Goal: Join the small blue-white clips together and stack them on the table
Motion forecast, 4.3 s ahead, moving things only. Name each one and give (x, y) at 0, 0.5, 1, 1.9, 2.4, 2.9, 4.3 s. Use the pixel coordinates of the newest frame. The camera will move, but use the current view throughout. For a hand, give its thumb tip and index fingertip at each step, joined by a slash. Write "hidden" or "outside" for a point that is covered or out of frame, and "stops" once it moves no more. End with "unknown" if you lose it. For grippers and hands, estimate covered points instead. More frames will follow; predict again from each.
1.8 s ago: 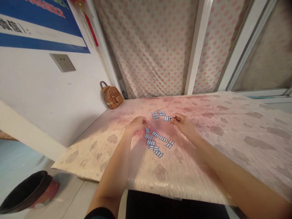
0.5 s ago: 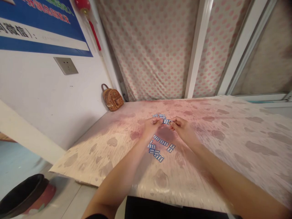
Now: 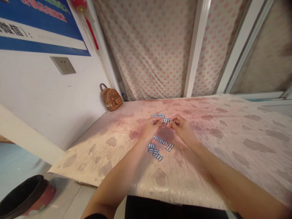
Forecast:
blue-white clip strip: (156, 138) (156, 138) (156, 138) (156, 134) (163, 122) (166, 121) (167, 120)
left hand: (165, 119)/(165, 120) (165, 120)/(166, 121) (162, 120)/(164, 120) (156, 135)/(154, 133) (166, 123)/(163, 123) (166, 120)/(165, 120) (164, 120)/(164, 120)
right hand: (170, 122)/(171, 123) (169, 123)/(170, 122) (168, 125)/(165, 119) (172, 120)/(173, 121) (168, 122)/(168, 124) (170, 121)/(170, 124) (168, 124)/(165, 117)

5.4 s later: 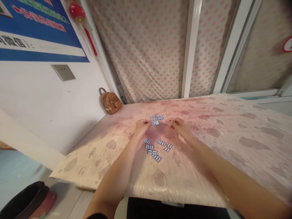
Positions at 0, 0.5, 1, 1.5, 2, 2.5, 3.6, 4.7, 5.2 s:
blue-white clip strip: (156, 123) (159, 122) (161, 121) (161, 121) (161, 121) (161, 121) hidden hidden hidden
blue-white clip strip: (156, 123) (159, 122) (161, 121) (161, 121) (161, 121) (161, 121) hidden hidden hidden
blue-white clip strip: (162, 143) (162, 143) (162, 143) (162, 143) (162, 143) (163, 142) (164, 126) (167, 122) (167, 121)
blue-white clip strip: (147, 141) (147, 141) (147, 141) (147, 141) (147, 141) hidden (149, 140) (162, 138) (162, 138)
blue-white clip strip: (149, 147) (149, 147) (149, 147) (149, 147) (149, 147) (149, 147) (149, 147) (150, 146) (153, 133)

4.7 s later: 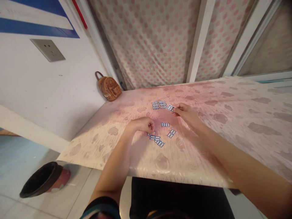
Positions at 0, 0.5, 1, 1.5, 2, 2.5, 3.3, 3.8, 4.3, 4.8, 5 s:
blue-white clip strip: (171, 108) (171, 107) (169, 109) (167, 113) (166, 111) (156, 107) (160, 109) hidden hidden hidden hidden
blue-white clip strip: (165, 125) (165, 125) (165, 125) (165, 125) (165, 125) (165, 125) (165, 111) (165, 111) (165, 112) (159, 106) (152, 105)
blue-white clip strip: (152, 133) (156, 120) (160, 113) (166, 112) (165, 111) (156, 107) (160, 109) hidden hidden hidden hidden
left hand: (154, 135)/(153, 132) (158, 116)/(156, 118) (160, 112)/(157, 111) (165, 112)/(160, 112) (164, 111)/(160, 109) (154, 106)/(154, 107) (159, 109)/(159, 109) (163, 110)/(163, 111) (165, 111)/(164, 112) (155, 107)/(156, 107) (149, 105)/(150, 105)
right hand: (172, 108)/(173, 110) (173, 107)/(173, 110) (172, 109)/(173, 110) (170, 111)/(168, 112) (169, 110)/(169, 113) (168, 121)/(168, 120) (169, 112)/(167, 116) (170, 112)/(173, 116) (170, 112)/(173, 116) (167, 115)/(168, 113) (158, 135)/(161, 133)

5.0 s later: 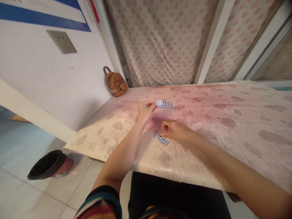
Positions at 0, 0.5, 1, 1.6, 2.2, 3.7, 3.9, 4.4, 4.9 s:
blue-white clip strip: (159, 103) (161, 104) (160, 104) (165, 106) hidden hidden hidden hidden hidden
blue-white clip strip: (164, 141) (164, 141) (162, 139) (174, 112) (174, 110) (164, 105) (163, 105) (165, 107) hidden
blue-white clip strip: (158, 136) (158, 134) (163, 131) (169, 128) (169, 128) (169, 128) (168, 127) (173, 110) (173, 109)
left hand: (156, 103)/(157, 103) (157, 103)/(158, 104) (157, 104)/(158, 104) (162, 105)/(163, 106) (171, 109)/(171, 109) (161, 105)/(162, 105) (160, 105)/(160, 105) (162, 105)/(162, 106) (169, 108)/(169, 109)
right hand: (163, 133)/(166, 132) (164, 134)/(165, 133) (165, 142)/(162, 140) (177, 111)/(174, 112) (178, 109)/(179, 113) (174, 121)/(175, 122) (172, 128)/(173, 128) (177, 114)/(176, 115) (180, 111)/(182, 116)

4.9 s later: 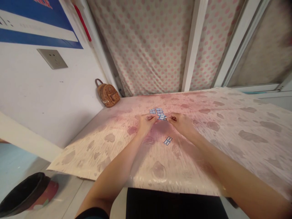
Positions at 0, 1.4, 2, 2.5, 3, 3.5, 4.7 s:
blue-white clip strip: (162, 117) (155, 115) (159, 116) hidden hidden hidden hidden
blue-white clip strip: (168, 141) (167, 141) (163, 117) stops
left hand: (159, 116)/(159, 117) (152, 114)/(152, 115) (157, 116)/(158, 116) (160, 117)/(161, 117) (161, 117)/(161, 117) (159, 116)/(160, 117) (159, 117)/(157, 116)
right hand: (169, 119)/(171, 123) (172, 142)/(171, 139) (169, 119)/(170, 122) (168, 119)/(170, 123) (168, 119)/(170, 120) (166, 120)/(162, 115) (174, 115)/(173, 117)

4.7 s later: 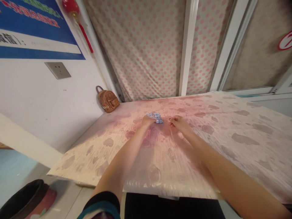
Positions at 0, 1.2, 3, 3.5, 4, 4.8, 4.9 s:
blue-white clip strip: (159, 121) (158, 122) (158, 122) (158, 122) (158, 126) (158, 131) (156, 136)
left hand: (156, 122)/(154, 121) (135, 122)/(136, 121) unknown
right hand: (170, 119)/(169, 121) (175, 119)/(178, 126) (172, 120)/(173, 124) (172, 121)/(174, 124) stops

